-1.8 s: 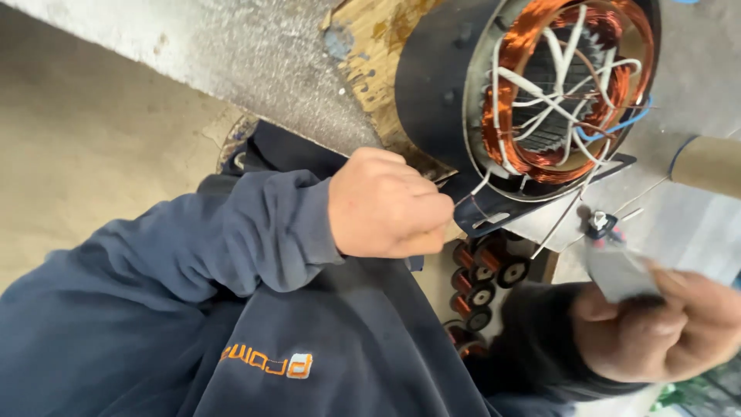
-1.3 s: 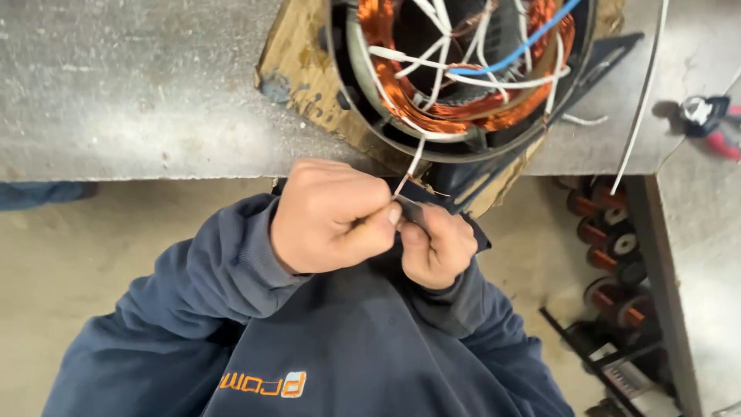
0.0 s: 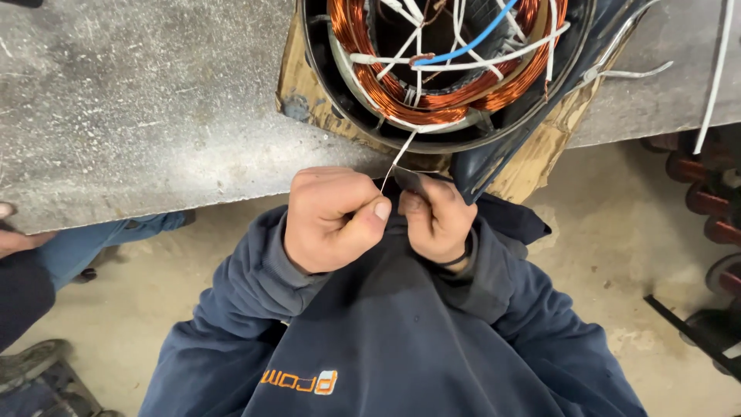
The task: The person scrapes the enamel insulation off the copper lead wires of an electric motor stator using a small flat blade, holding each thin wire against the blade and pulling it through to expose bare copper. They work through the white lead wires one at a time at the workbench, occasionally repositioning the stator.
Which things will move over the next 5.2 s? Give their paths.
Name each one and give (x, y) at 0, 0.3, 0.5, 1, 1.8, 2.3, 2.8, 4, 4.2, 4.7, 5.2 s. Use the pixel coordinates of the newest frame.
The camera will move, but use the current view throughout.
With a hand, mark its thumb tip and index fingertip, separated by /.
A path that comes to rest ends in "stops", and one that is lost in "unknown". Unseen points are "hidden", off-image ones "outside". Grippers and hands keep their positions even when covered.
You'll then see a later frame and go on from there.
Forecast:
small flat metal blade: (409, 182) (394, 202) (405, 185) (399, 191) (423, 168) (418, 170) (427, 164) (442, 166) (491, 239) (350, 179) (380, 169)
white-sleeved copper lead wire: (396, 162) (395, 166) (391, 167) (403, 166) (398, 147) (394, 147) (388, 146) (368, 162) (374, 166) (369, 161) (367, 158)
left hand: (387, 205)/(369, 216) (387, 208)/(367, 218) (384, 207)/(368, 214) (389, 204)/(374, 213) (395, 192)/(368, 205) (392, 192)/(367, 204) (392, 190)/(369, 203) (388, 211)/(372, 216) (390, 207)/(371, 215) (394, 195)/(383, 205) (377, 195)/(363, 200)
right hand: (412, 198)/(404, 179) (412, 196)/(406, 180) (412, 191)/(413, 179) (396, 216)/(411, 171) (448, 181)/(458, 176) (444, 195)/(450, 194) (461, 173)/(466, 175) (442, 170)/(465, 165) (477, 234)/(488, 225) (371, 202)/(364, 172) (402, 193)/(400, 167)

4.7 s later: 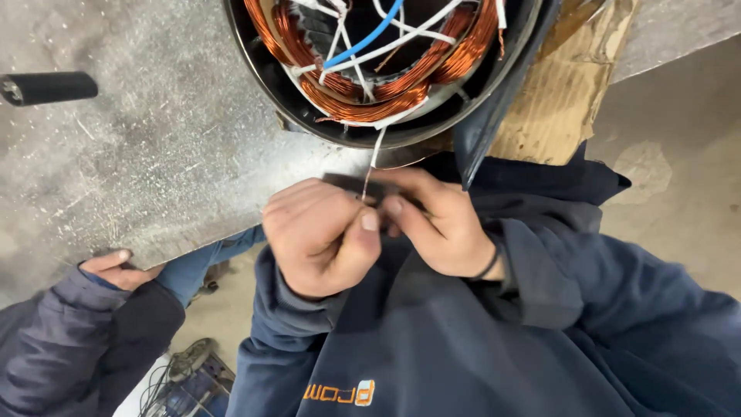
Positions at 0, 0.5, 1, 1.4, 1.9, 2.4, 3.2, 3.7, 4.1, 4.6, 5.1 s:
small flat metal blade: (361, 186) (373, 176) (372, 177) (360, 183) (378, 165) (364, 190) (395, 232) (501, 182) (415, 164) (410, 174) (410, 171)
white-sleeved copper lead wire: (373, 164) (375, 159) (379, 162) (376, 160) (384, 159) (382, 165) (408, 167) (416, 156) (424, 138) (436, 143) (436, 143)
left hand: (375, 210)/(370, 222) (367, 210)/(355, 217) (383, 196)/(354, 218) (371, 186)/(337, 221) (373, 189)/(334, 225) (372, 194)/(332, 228) (352, 206)/(329, 234) (390, 196)/(380, 204) (390, 195)/(370, 208) stops
right hand: (389, 205)/(376, 174) (406, 195)/(394, 169) (410, 194)/(399, 170) (389, 193)/(377, 162) (406, 183)/(393, 163) (403, 203)/(386, 183) (439, 214)/(421, 198) (518, 188)/(537, 157) (478, 178)/(449, 159) (475, 182)/(436, 173) (480, 176)/(438, 172)

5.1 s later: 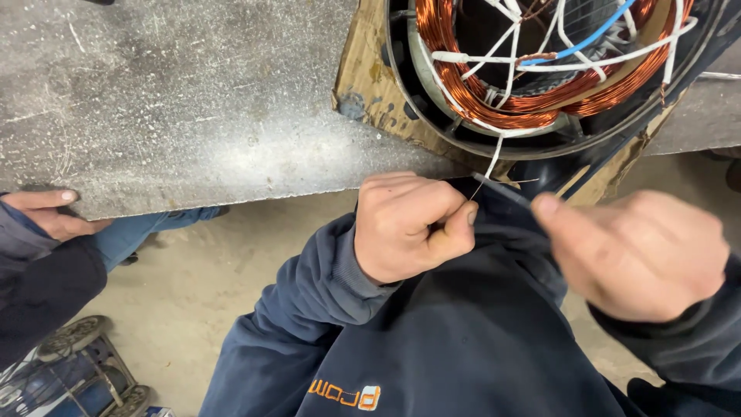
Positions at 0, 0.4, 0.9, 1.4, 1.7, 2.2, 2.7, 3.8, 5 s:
small flat metal blade: (505, 192) (508, 193) (497, 179) (480, 199) (512, 257) (456, 191) (460, 199) (528, 244) (481, 214)
white-sleeved copper lead wire: (489, 173) (490, 172) (495, 169) (493, 171) (475, 176) (438, 175) (443, 174) (448, 165) (452, 169)
left hand: (472, 210)/(445, 220) (472, 210)/(445, 220) (469, 195)/(453, 219) (469, 204)/(449, 221) (463, 206)/(431, 222) (452, 216)/(433, 223) (459, 220)/(438, 227) (448, 211)/(430, 219) (453, 217)/(432, 226)
right hand: (567, 215)/(547, 201) (569, 216)/(549, 197) (592, 238)/(539, 193) (595, 275)/(505, 213) (546, 257)/(556, 226) (474, 205)/(471, 188) (468, 208)/(466, 193) (512, 246)/(527, 232) (502, 222)/(528, 223)

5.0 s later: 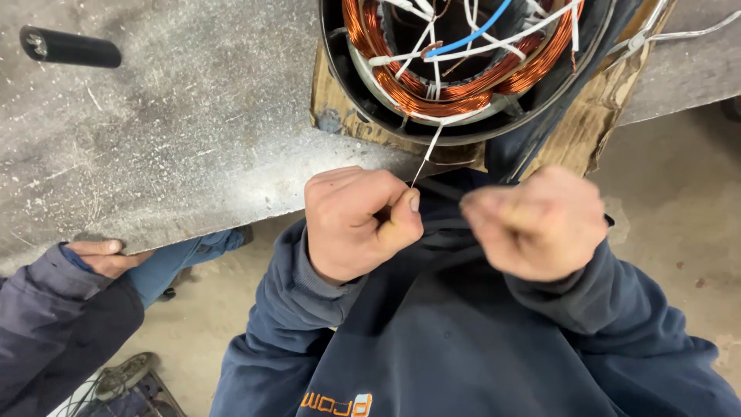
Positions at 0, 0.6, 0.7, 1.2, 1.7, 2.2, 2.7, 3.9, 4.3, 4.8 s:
small flat metal blade: (446, 191) (444, 190) (441, 199) (471, 157) (283, 193) (330, 172) (481, 209) (465, 186) (450, 204) (613, 200)
white-sleeved copper lead wire: (427, 158) (429, 157) (432, 155) (433, 152) (441, 147) (442, 151) (430, 167) (442, 161) (443, 160) (451, 173)
left hand: (416, 196)/(398, 207) (421, 197)/(399, 209) (421, 195)/(400, 205) (424, 192)/(396, 209) (423, 192)/(410, 194) (422, 195)/(405, 205) (423, 206)/(395, 217) (432, 201)/(416, 210) (429, 201)/(413, 210) (346, 194)/(344, 200)
right hand: (471, 197)/(487, 191) (468, 208)/(490, 201) (477, 214)/(489, 210) (611, 186)/(613, 164) (489, 113)/(497, 94) (477, 150)/(485, 136) (562, 233)/(557, 221) (479, 210)/(483, 195) (474, 215)/(474, 209) (635, 208)/(643, 196)

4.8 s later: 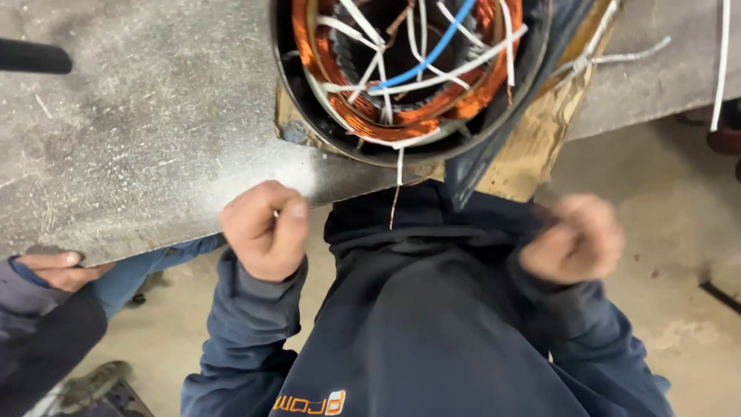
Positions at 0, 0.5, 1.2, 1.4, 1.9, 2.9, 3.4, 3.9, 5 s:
small flat metal blade: (544, 213) (515, 146) (534, 123) (495, 125) (495, 125) (495, 125) (543, 149) hidden (320, 198)
white-sleeved copper lead wire: (398, 183) (398, 183) (389, 181) (389, 189) (393, 190) (371, 186) (365, 183) (351, 175) (344, 179)
left hand: (300, 202)/(297, 207) (398, 216)/(367, 169) (373, 185)/(376, 167) (373, 208)/(374, 170) (369, 201)/(373, 176) (374, 206)/(369, 222) (349, 221)/(335, 233) (333, 200)/(325, 187) (330, 219)/(321, 218)
right hand: (571, 215)/(577, 205) (549, 150)/(546, 135) (566, 116)/(572, 100) (590, 152)/(597, 139) (418, 191)/(415, 185) (397, 244)/(402, 249) (534, 140)/(546, 118) (526, 127)/(531, 108) (385, 201)/(362, 186)

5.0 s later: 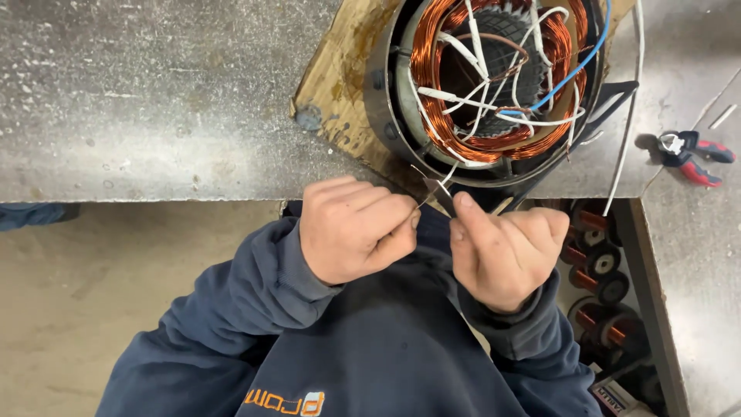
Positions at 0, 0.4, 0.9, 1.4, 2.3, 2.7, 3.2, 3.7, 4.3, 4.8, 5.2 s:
small flat metal blade: (441, 196) (432, 213) (433, 213) (432, 211) (434, 212) (420, 207) (424, 199) (426, 190) (412, 233) (420, 210) (416, 223)
white-sleeved copper lead wire: (442, 183) (440, 189) (441, 189) (438, 188) (436, 191) (446, 189) (441, 185) (438, 182) (429, 202) (445, 203) (449, 206)
left hand: (412, 216)/(406, 212) (410, 219)/(400, 218) (409, 221)/(407, 219) (409, 220)/(403, 221) (413, 222)/(404, 223) (423, 217)/(402, 217) (411, 210)/(405, 206) (407, 217)/(403, 204) (422, 215)/(412, 211) (427, 229)/(414, 234) (426, 232)/(418, 234)
right hand: (459, 213)/(460, 195) (441, 225)/(443, 214) (467, 222)/(461, 207) (464, 228)/(457, 215) (472, 222)/(460, 208) (502, 236)/(447, 199) (514, 226)/(448, 213) (522, 220)/(449, 205) (396, 242)/(403, 228) (408, 210)/(420, 204) (404, 215)/(420, 208)

